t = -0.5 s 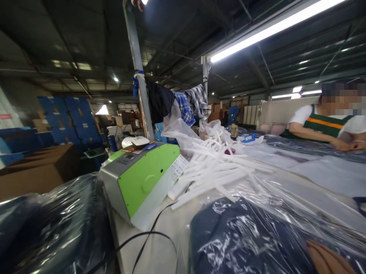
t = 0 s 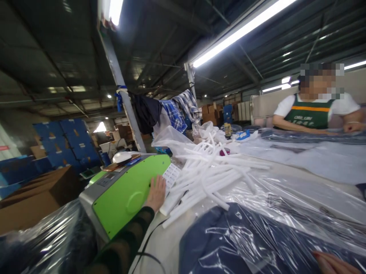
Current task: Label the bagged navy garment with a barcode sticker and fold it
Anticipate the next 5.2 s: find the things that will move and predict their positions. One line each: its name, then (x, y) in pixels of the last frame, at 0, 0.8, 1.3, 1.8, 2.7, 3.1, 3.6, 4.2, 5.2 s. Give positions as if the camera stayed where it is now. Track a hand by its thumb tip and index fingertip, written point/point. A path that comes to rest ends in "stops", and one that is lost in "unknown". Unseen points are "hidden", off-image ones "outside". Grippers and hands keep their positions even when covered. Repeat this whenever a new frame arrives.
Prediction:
white strip of barcode labels: (167, 181) (161, 179) outside outside outside (314, 251) (358, 266) (344, 262) (323, 244)
left hand: (164, 192)/(166, 179) (184, 158)/(183, 156) (325, 211)/(348, 190) (327, 257)/(352, 247) unknown

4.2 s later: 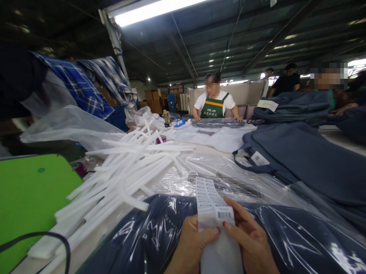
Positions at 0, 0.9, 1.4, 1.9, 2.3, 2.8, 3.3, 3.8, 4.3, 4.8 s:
white strip of barcode labels: (215, 225) (207, 214) (222, 216) (217, 225) (213, 227) (139, 201) (26, 258) (45, 253) stops
small barcode sticker: hidden hidden (247, 206) (242, 204) (254, 207) (243, 216) (230, 226) (215, 237) (206, 238) (200, 235)
left hand: (224, 230)/(223, 215) (223, 228)/(223, 217) (225, 234)/(226, 219) (211, 219)/(216, 212) (204, 204)/(210, 206) (136, 170)/(141, 160) (48, 204)/(48, 202) (201, 214)/(198, 235) (206, 228)/(199, 233) (200, 213)/(191, 226)
right hand: (227, 220)/(225, 200) (220, 220)/(216, 211) (245, 203)/(233, 197) (245, 202)/(224, 194) (257, 206)/(228, 197) unknown

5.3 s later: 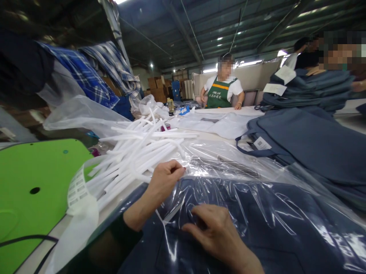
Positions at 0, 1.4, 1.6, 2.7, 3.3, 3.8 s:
small barcode sticker: (184, 170) (217, 212) (218, 214) (218, 216) (217, 215) hidden
left hand: (188, 172)/(184, 180) (217, 212)/(214, 214) (218, 214)/(214, 216) (216, 216)/(215, 217) (215, 217)/(213, 200) (211, 226)/(224, 227)
right hand: (180, 229)/(190, 223) outside outside outside/(153, 264) outside/(156, 266) outside

